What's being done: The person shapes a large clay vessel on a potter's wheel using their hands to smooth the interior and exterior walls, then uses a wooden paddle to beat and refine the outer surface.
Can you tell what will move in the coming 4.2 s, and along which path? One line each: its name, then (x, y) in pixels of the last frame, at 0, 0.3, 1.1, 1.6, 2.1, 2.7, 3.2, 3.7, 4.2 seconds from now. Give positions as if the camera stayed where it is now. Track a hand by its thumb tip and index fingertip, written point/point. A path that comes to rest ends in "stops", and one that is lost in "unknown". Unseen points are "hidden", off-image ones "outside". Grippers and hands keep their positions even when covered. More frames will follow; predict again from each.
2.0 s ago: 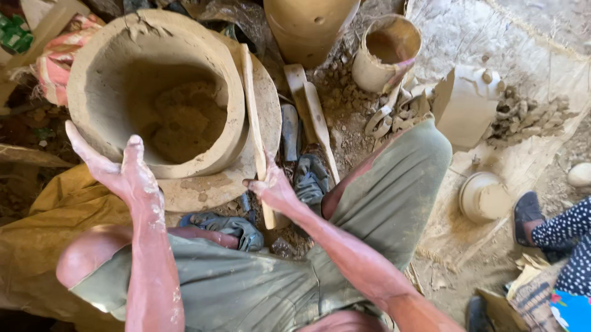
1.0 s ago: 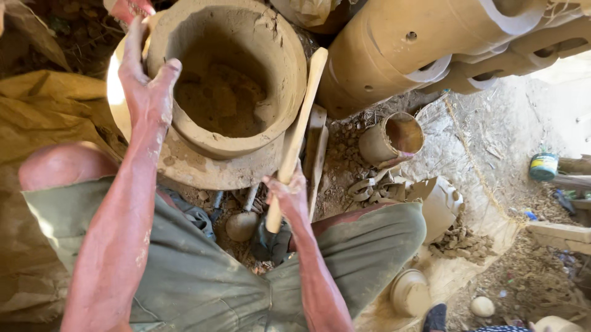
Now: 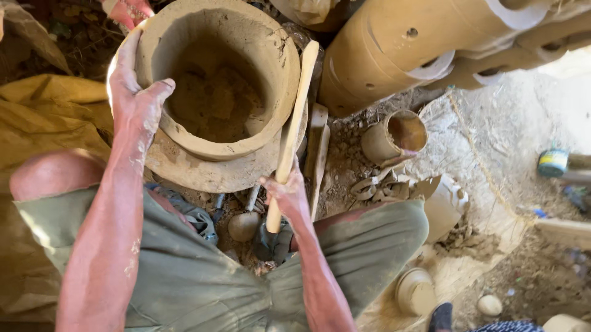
large clay vessel: (218, 78) (215, 79) (209, 81) (203, 77) (201, 79) (202, 82) (195, 84) (192, 82) (198, 86)
broad wooden paddle: (293, 136) (376, 141) (299, 133) (300, 128) (304, 126) (283, 148) (280, 163) (269, 170) (269, 170)
left hand: (168, 86)/(141, 31) (178, 100)/(120, 62) (140, 68)/(107, 41) (147, 88)/(121, 36) (146, 83)/(122, 32) (145, 87)/(106, 34) (152, 69)/(111, 47) (155, 70)/(113, 47) (157, 73)/(112, 49)
right hand: (264, 182)/(292, 153) (312, 160)/(327, 151) (280, 180)/(286, 166) (281, 178)/(291, 162) (285, 180)/(296, 151) (261, 176)/(267, 167) (264, 172)/(270, 191) (255, 56)/(273, 19) (237, 27)/(243, 7)

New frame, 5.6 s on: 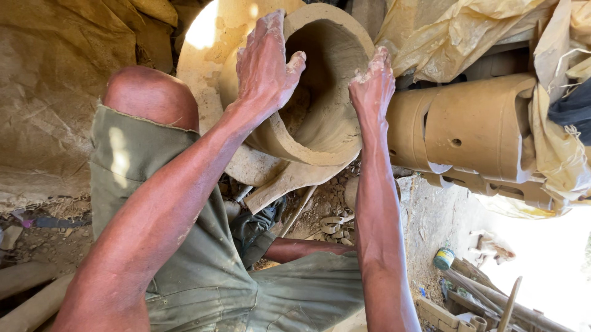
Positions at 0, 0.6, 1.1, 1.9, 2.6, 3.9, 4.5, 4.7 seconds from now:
large clay vessel: (309, 85) (316, 84) (319, 85) (318, 85) (320, 84) (327, 88) stops
broad wooden paddle: (299, 177) (299, 177) (299, 177) (299, 177) (299, 177) (432, 165) (406, 124) (376, 123)
left hand: (300, 60)/(275, 12) (300, 58)/(276, 9) (300, 59)/(276, 10) (300, 59)/(279, 10) (301, 57)/(284, 9) (290, 88)/(275, 32) (289, 92)/(281, 27) (289, 85)/(279, 24)
right hand: (363, 69)/(383, 48) (369, 61)/(381, 49) (372, 58)/(371, 53) (371, 55)/(372, 51) (382, 58)/(376, 51) (364, 209)/(406, 200) (359, 206)/(396, 180) (359, 193)/(400, 164)

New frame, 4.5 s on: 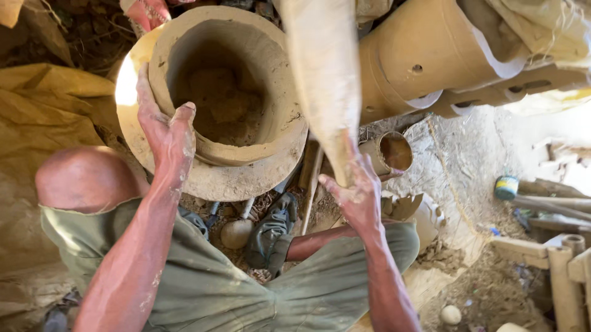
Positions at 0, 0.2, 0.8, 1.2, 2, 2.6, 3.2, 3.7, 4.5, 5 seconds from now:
large clay vessel: (224, 85) (222, 88) (220, 81) (219, 81) (223, 66) (229, 68) (241, 69) (252, 69) (252, 81) (254, 91)
broad wooden paddle: (325, 83) (298, 96) (299, 83) (290, 81) (352, 48) (301, 75) (341, 60) (356, 64) (316, 80) (313, 79)
left hand: (188, 111)/(145, 60) (182, 105)/(143, 58) (193, 113)/(136, 61) (196, 98)/(122, 83) (201, 96)/(133, 51) (207, 94)/(145, 44) (221, 96)/(159, 45) (227, 95)/(167, 45) (237, 110)/(169, 71) (216, 97)/(151, 72)
right hand: (320, 182)/(343, 142) (317, 169)/(341, 124) (323, 164)/(344, 122) (318, 164)/(328, 114) (324, 130)/(344, 106) (326, 159)/(338, 107) (337, 154)/(363, 110) (344, 153)/(374, 109) (337, 161)/(351, 111) (335, 162)/(351, 112)

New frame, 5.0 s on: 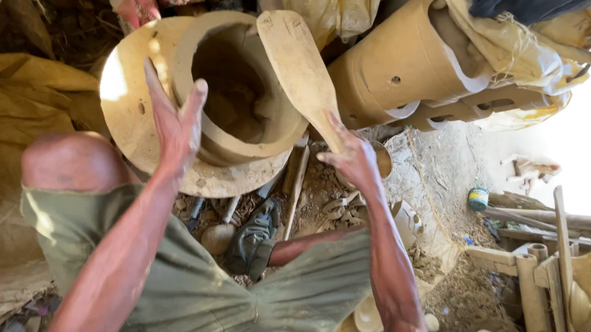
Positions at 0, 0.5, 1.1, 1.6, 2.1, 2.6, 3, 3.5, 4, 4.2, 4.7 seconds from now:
large clay vessel: (243, 87) (235, 95) (243, 99) (260, 102) (258, 103) (254, 107) (250, 105) (235, 100) (236, 94) (235, 93) (242, 89)
broad wooden paddle: (300, 79) (310, 80) (327, 120) (303, 128) (320, 137) (322, 141) (327, 145) (315, 180) (309, 174) stops
round potter's wheel: (197, 107) (199, 110) (215, 112) (234, 116) (240, 117) (239, 120) (236, 119) (214, 115) (213, 111) (214, 111) (215, 107)
left hand: (205, 89)/(139, 61) (204, 80)/(147, 41) (224, 140)/(175, 99) (231, 137)/(179, 89) (241, 146)/(179, 94) (234, 144)/(178, 96) (203, 122)/(141, 77) (169, 82)/(157, 75) (198, 52)/(178, 45) (188, 54)/(177, 22) (169, 73)/(169, 44)
right hand: (319, 160)/(335, 113) (316, 157)/(332, 116) (320, 134)/(353, 92) (321, 117)/(345, 85) (336, 129)/(355, 97) (337, 133)/(350, 105) (341, 149)/(360, 115) (323, 194)/(316, 192) (322, 190)/(329, 179) (323, 175)/(337, 155) (323, 100)/(326, 86)

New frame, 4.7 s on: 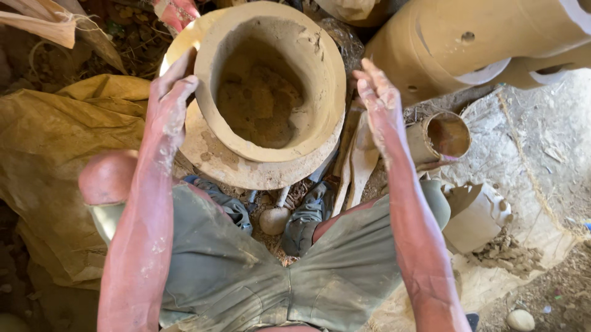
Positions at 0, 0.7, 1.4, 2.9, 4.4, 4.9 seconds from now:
large clay vessel: (269, 81) (266, 84) (304, 96) (267, 84) (264, 95) (259, 88)
broad wooden paddle: (363, 157) (363, 157) (363, 157) (363, 157) (368, 151) (449, 100)
left hand: (194, 79)/(192, 48) (191, 55)/(203, 68) (151, 61)/(172, 11) (182, 44)/(190, 5) (217, 98)/(191, 67) (229, 100)/(172, 78)
right hand: (359, 79)/(367, 59) (328, 81)/(314, 85) (370, 86)/(347, 85) (369, 52)/(350, 38) (363, 184)/(365, 167) (376, 193)/(442, 161)

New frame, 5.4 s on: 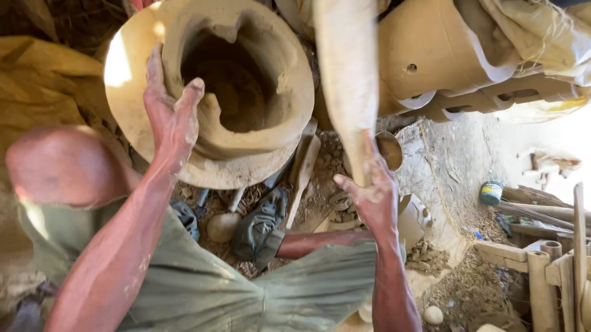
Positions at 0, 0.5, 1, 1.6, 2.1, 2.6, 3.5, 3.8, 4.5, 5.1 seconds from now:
large clay vessel: (236, 78) (231, 79) (228, 88) (223, 92) (217, 83) (220, 75) (212, 65) (222, 68) (225, 60) (239, 65)
broad wooden paddle: (349, 88) (360, 84) (381, 67) (296, 76) (279, 80) (285, 75) (279, 60) (385, 31) (292, 60) (335, 48)
round potter's wheel: (203, 95) (199, 99) (195, 110) (198, 116) (194, 113) (194, 111) (190, 106) (193, 109) (194, 102) (202, 105)
left hand: (200, 89)/(157, 51) (207, 97)/(142, 62) (198, 93)/(147, 48) (200, 110)/(135, 57) (191, 89)/(109, 61) (164, 66)/(109, 32) (193, 91)/(121, 55) (187, 70)/(118, 31) (210, 89)/(132, 53) (221, 99)/(154, 50)
right hand: (333, 185)/(358, 146) (331, 177)/(352, 159) (333, 164)/(366, 132) (318, 146)/(349, 110) (311, 160)/(323, 113) (315, 161)/(333, 128) (308, 140)/(328, 97) (324, 122)/(369, 91) (316, 149)/(330, 105) (331, 146)/(340, 118)

